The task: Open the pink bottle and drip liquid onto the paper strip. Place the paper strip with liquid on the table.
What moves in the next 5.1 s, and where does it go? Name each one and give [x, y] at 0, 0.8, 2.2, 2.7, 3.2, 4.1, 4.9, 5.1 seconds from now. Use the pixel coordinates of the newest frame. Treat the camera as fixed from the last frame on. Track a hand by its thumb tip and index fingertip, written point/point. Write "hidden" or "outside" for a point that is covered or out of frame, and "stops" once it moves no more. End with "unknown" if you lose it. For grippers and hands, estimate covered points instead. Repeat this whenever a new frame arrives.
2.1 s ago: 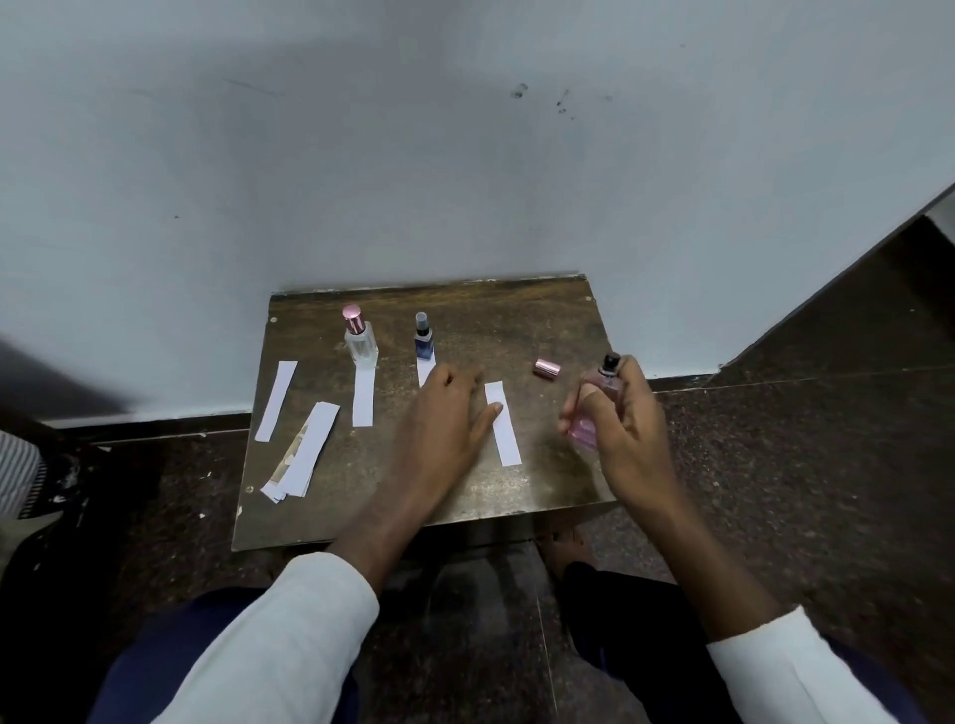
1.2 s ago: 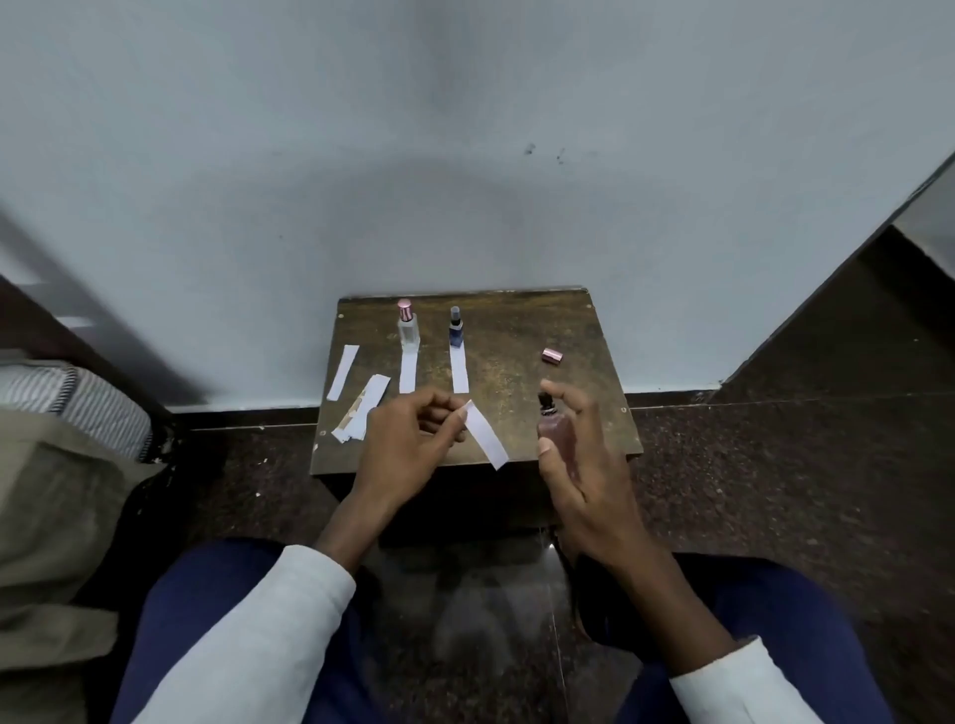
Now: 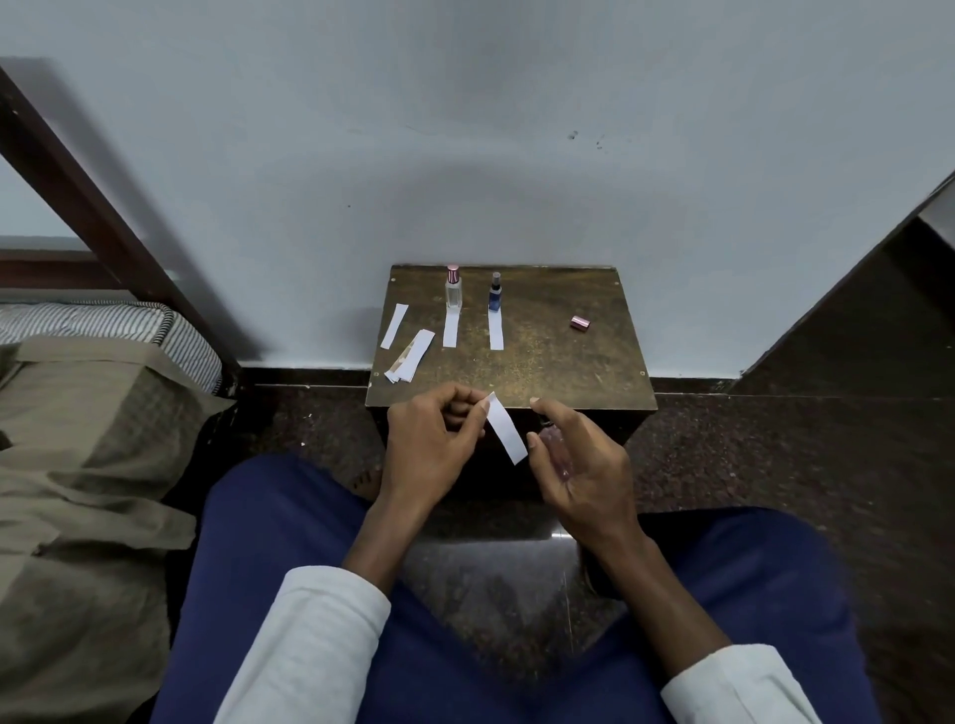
pink perfume bottle: [557, 451] [551, 453] [568, 450] [574, 445] [584, 413] [581, 320] [552, 291] [551, 291]
white paper strip: [506, 428] [477, 406] [473, 404] [479, 410] [492, 415] [532, 425] stops
left hand: [485, 401]/[483, 398] [466, 390]/[460, 389] [440, 383]/[446, 382] [452, 389]/[456, 390] [472, 394]/[474, 395] [523, 401]/[521, 409] stops
right hand: [534, 433]/[535, 399] [528, 438]/[534, 400] [548, 431]/[555, 398] [551, 425]/[567, 389] [560, 407]/[580, 389] [583, 318]/[590, 295] [555, 287]/[557, 274] [553, 290]/[555, 273]

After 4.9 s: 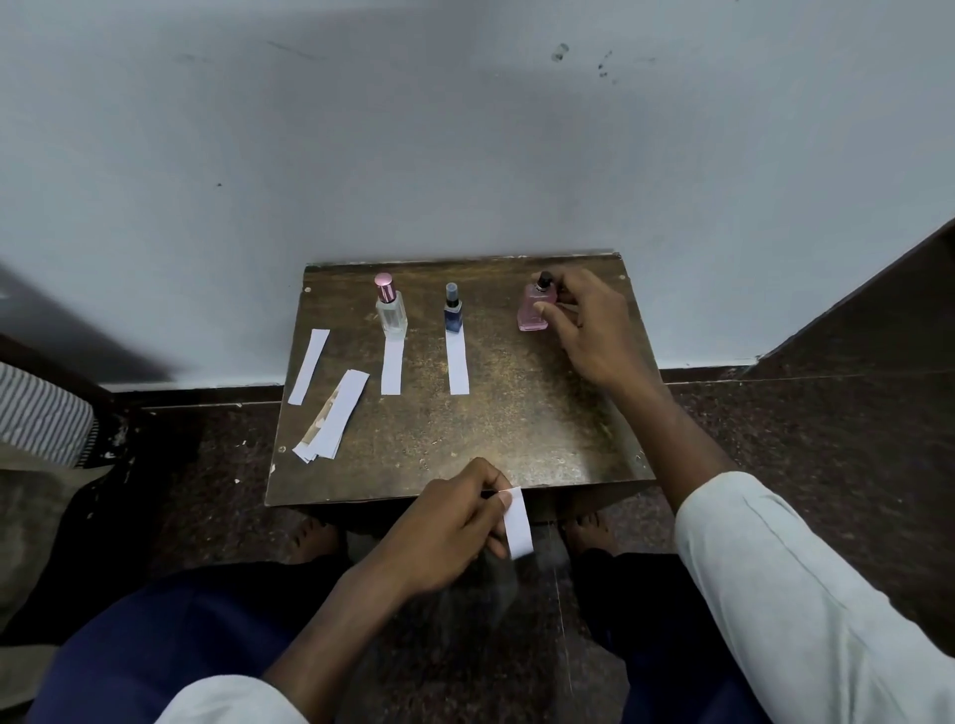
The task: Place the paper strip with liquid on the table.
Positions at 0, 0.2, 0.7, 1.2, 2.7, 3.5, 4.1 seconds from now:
white paper strip: [516, 522] [515, 527] [524, 523] [519, 488] [501, 475] [505, 632] outside
left hand: [505, 492]/[508, 499] [506, 497]/[506, 504] [514, 493]/[515, 498] [511, 466]/[510, 470] [506, 447]/[506, 442] [454, 642]/[458, 630] outside
right hand: [541, 302]/[542, 280] [537, 305]/[540, 279] [568, 336]/[577, 320] [568, 355]/[575, 332] [514, 440]/[506, 473] [551, 642]/[554, 605] outside

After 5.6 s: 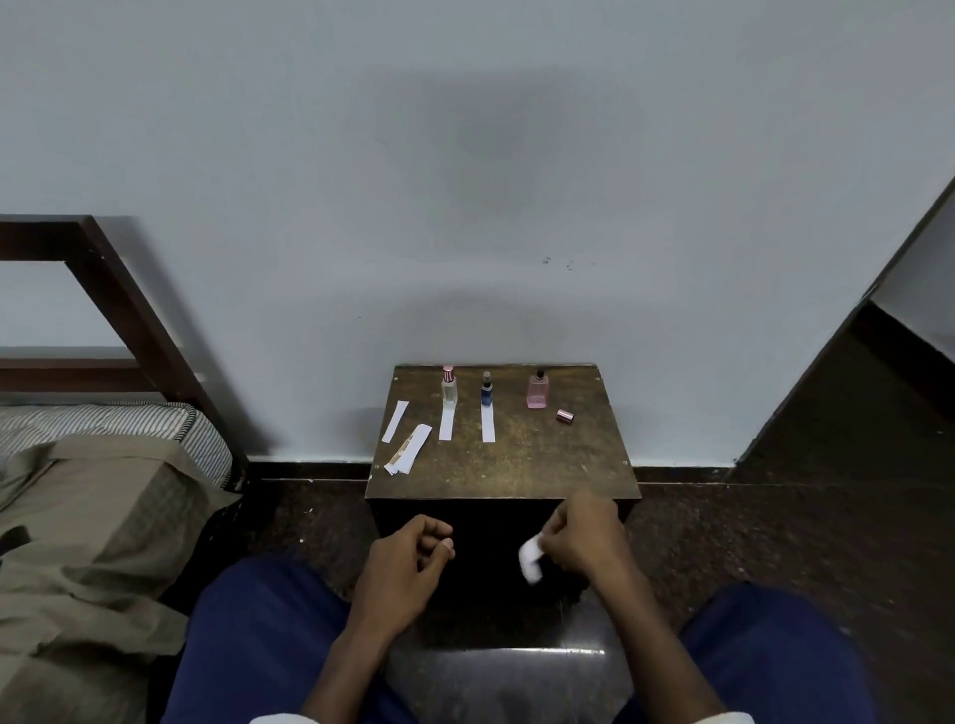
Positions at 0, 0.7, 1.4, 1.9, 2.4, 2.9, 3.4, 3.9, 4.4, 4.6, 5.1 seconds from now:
white paper strip: [530, 558] [505, 487] [499, 382] [571, 354] [619, 320] [468, 433] [476, 466] [463, 435] [471, 452] [482, 451] [485, 457]
left hand: [447, 544]/[451, 537] [468, 519]/[472, 510] [440, 423]/[423, 366] [462, 434]/[452, 404] [454, 446]/[444, 412] [448, 421]/[472, 418] [491, 472]/[488, 455] [470, 439]/[469, 436] [454, 431]/[460, 427] [454, 434]/[461, 426] [453, 443]/[458, 433]
right hand: [543, 541]/[546, 546] [511, 495]/[518, 498] [523, 370]/[527, 374] [540, 350]/[530, 338] [569, 330]/[563, 320] [482, 433]/[484, 433] [479, 467]/[492, 459] [464, 477]/[468, 445] [491, 464]/[494, 461] [502, 457]/[498, 455] [514, 470]/[514, 470]

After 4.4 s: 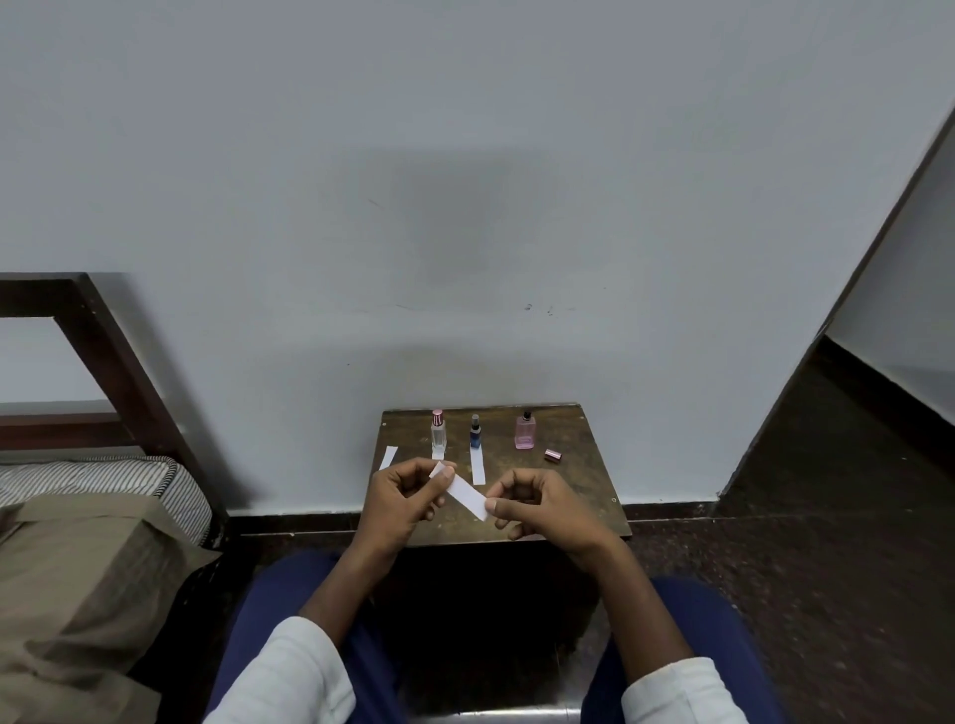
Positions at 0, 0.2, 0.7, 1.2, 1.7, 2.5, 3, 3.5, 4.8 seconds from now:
white paper strip: [466, 494] [476, 493] [478, 499] [486, 505] [485, 502] [488, 506] [476, 468] [436, 548] [481, 550]
left hand: [448, 474]/[454, 469] [448, 477]/[454, 469] [447, 485]/[451, 476] [453, 504]/[457, 491] [449, 500]/[453, 493] [462, 508]/[459, 490] [442, 473]/[449, 472] [442, 526]/[435, 530] [475, 544]/[468, 545]
right hand: [486, 505]/[488, 502] [496, 498]/[492, 496] [508, 510]/[508, 510] [522, 513]/[517, 504] [520, 509]/[517, 505] [517, 510]/[518, 512] [557, 486]/[557, 493] [553, 515]/[556, 518] [547, 521]/[553, 524]

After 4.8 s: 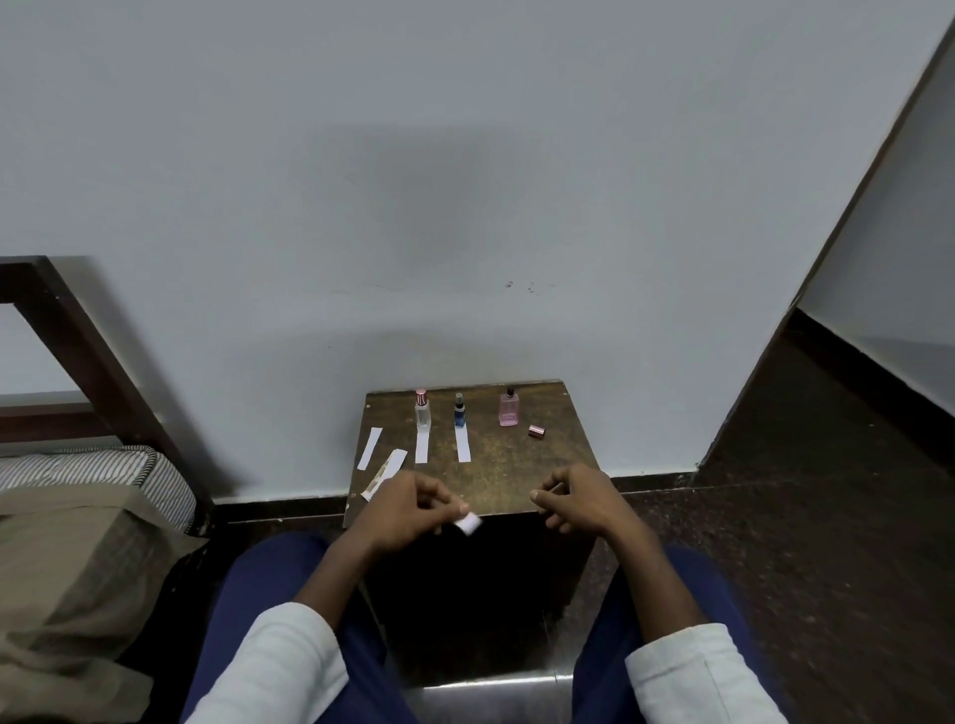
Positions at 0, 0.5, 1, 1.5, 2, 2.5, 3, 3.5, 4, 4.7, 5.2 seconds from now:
white paper strip: [467, 522] [477, 537] [473, 507] [474, 499] [476, 499] [468, 494] [436, 522] [432, 536] [475, 482] [465, 507] [437, 504]
left hand: [461, 517]/[454, 518] [472, 510]/[470, 508] [450, 489]/[449, 487] [448, 484]/[447, 481] [445, 482]/[445, 478] [462, 468]/[459, 479] [446, 500]/[438, 502] [433, 514]/[426, 509] [467, 494]/[458, 492] [468, 501]/[458, 501] [438, 492]/[431, 492]
right hand: [531, 493]/[537, 495] [482, 490]/[493, 531] [495, 520]/[485, 528] [502, 506]/[492, 511] [513, 508]/[507, 508] [537, 542]/[533, 545] stops

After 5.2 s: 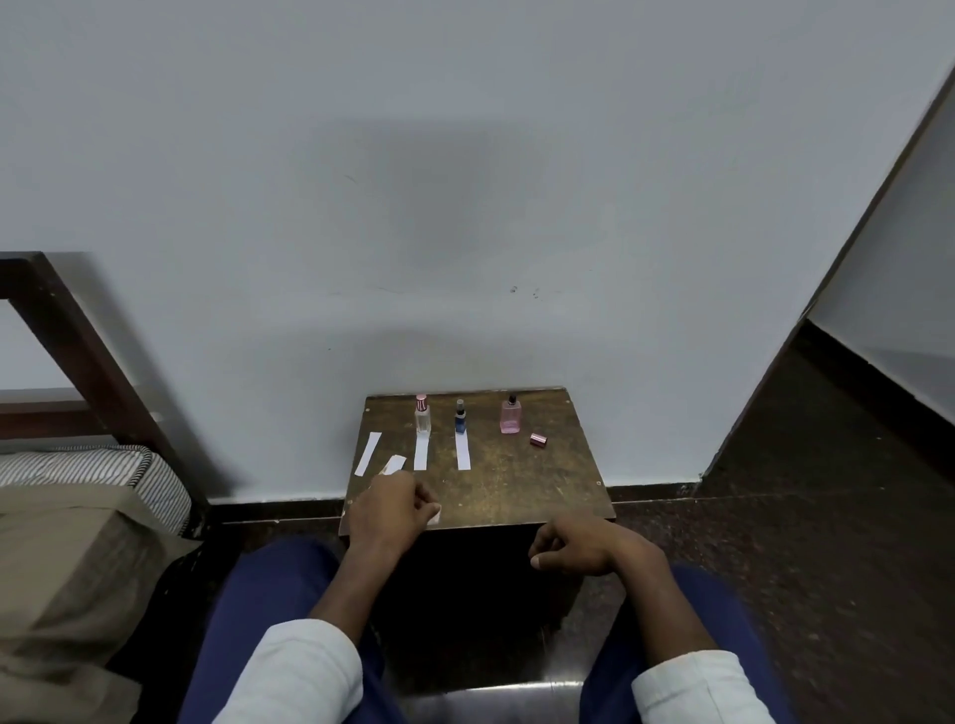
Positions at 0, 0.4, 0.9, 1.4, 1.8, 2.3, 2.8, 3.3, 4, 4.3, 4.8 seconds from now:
metallic pink bottle cap: [537, 439] [537, 439] [537, 439] [537, 439] [535, 437] [542, 396] [531, 387] [523, 390] [512, 394] stops
white paper strip: [434, 517] [487, 530] [509, 506] [507, 461] [521, 434] [522, 423] stops
left hand: [436, 502]/[428, 503] [481, 521]/[480, 516] [501, 501]/[498, 487] [504, 455]/[505, 450] [508, 429]/[507, 425] [506, 418]/[493, 412] [514, 410]/[505, 392] [508, 406]/[505, 395] [506, 407]/[499, 393] [498, 412]/[496, 405] [519, 438]/[515, 439]
right hand: [536, 556]/[530, 554] [511, 517]/[501, 507] [504, 496]/[501, 493] [539, 458]/[539, 458] [526, 436]/[528, 435] [544, 386]/[545, 383] [536, 377]/[538, 378] [514, 385]/[515, 382] [520, 436]/[525, 423] [540, 466]/[535, 459] [542, 434]/[541, 433]

